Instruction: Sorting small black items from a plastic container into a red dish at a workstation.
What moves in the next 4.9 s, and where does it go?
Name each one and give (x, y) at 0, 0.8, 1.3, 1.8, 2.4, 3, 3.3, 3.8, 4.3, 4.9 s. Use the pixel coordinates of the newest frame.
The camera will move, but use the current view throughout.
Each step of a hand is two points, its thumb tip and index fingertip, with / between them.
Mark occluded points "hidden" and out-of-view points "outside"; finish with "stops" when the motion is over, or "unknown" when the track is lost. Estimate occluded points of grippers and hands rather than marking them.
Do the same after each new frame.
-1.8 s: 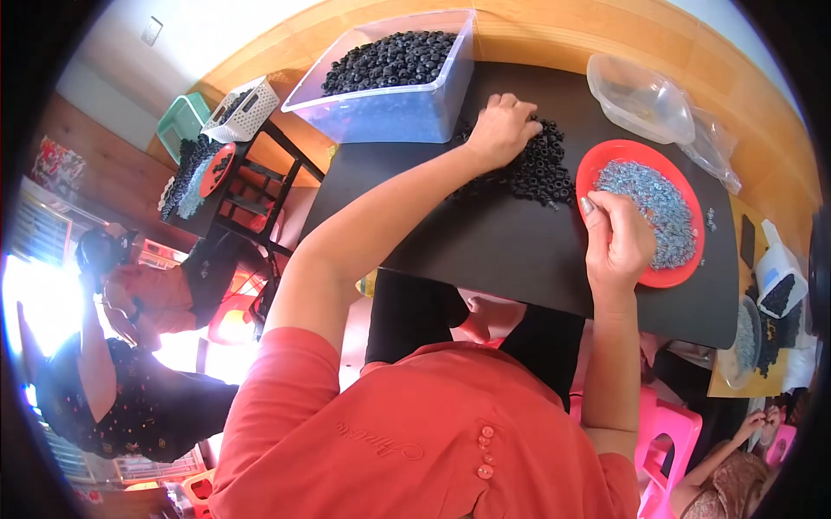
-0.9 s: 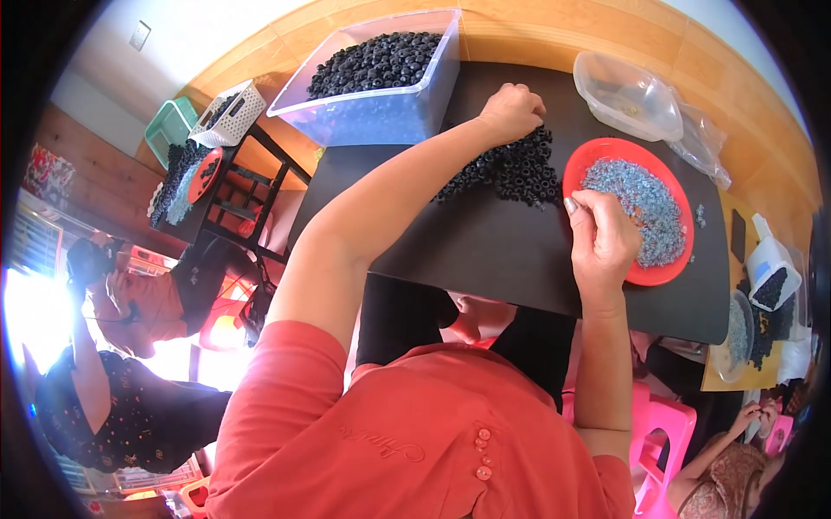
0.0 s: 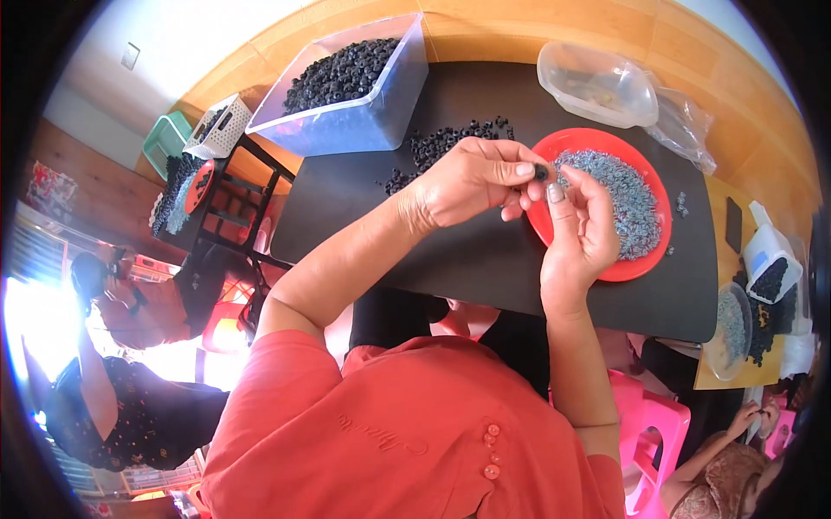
small black plastic cap: (540, 171) (475, 190) (447, 197) (455, 193) (460, 193) (457, 189) (463, 192) (457, 177) (471, 190) (465, 196)
small silver metal clip: (561, 179) (479, 193) hidden hidden hidden hidden hidden hidden hidden hidden
left hand: (528, 162)/(547, 174) (459, 185)/(474, 188) (437, 188)/(448, 194) (443, 191)/(451, 187) (451, 197)/(455, 183) (448, 191)/(452, 176) (448, 197)/(457, 183) (446, 176)/(458, 166) (452, 191)/(474, 181) (449, 196)/(470, 187)
right hand: (558, 189)/(565, 173) (482, 199)/(480, 186) (461, 198)/(451, 190) (471, 196)/(462, 188) (475, 191)/(473, 190) (474, 190)/(472, 187) (477, 191)/(472, 187) (477, 182)/(466, 181) (478, 186)/(468, 189) (471, 191)/(464, 194)

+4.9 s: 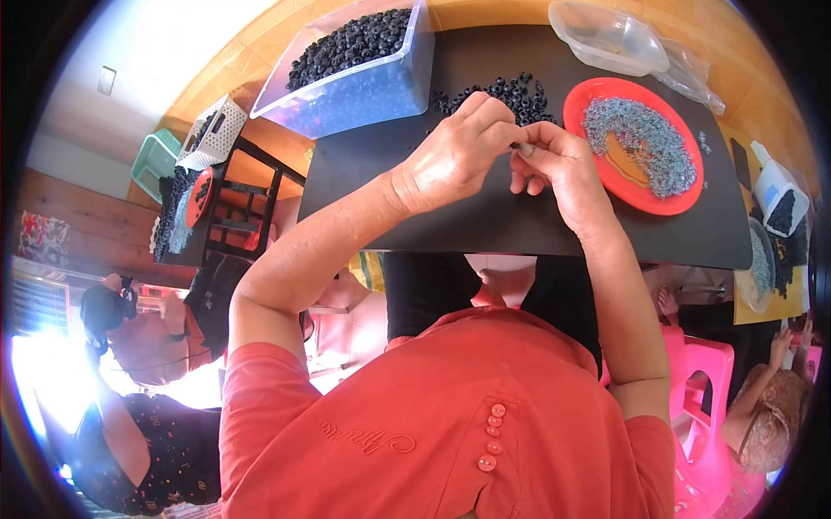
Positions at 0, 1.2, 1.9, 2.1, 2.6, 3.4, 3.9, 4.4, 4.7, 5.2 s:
small black plastic cap: (515, 147) (509, 147) (507, 137) (509, 139) (491, 119) (492, 124) (494, 122) (493, 122) (489, 117) (496, 119)
left hand: (499, 148)/(524, 134) (500, 149)/(509, 137) (499, 141)/(502, 127) (503, 143)/(505, 131) (492, 125)/(490, 118) (492, 132)/(495, 123) (493, 131)/(494, 122) (493, 129)/(495, 120) (486, 121)/(490, 117) (486, 119)/(495, 118)
right hand: (520, 141)/(511, 146) (519, 146)/(512, 152) (516, 139)/(512, 147) (520, 140)/(517, 147) (525, 156)/(528, 153) (626, 153)/(617, 139) (613, 145)/(608, 141) (610, 148)/(604, 144) (606, 152)/(602, 147) (536, 117)/(534, 110)

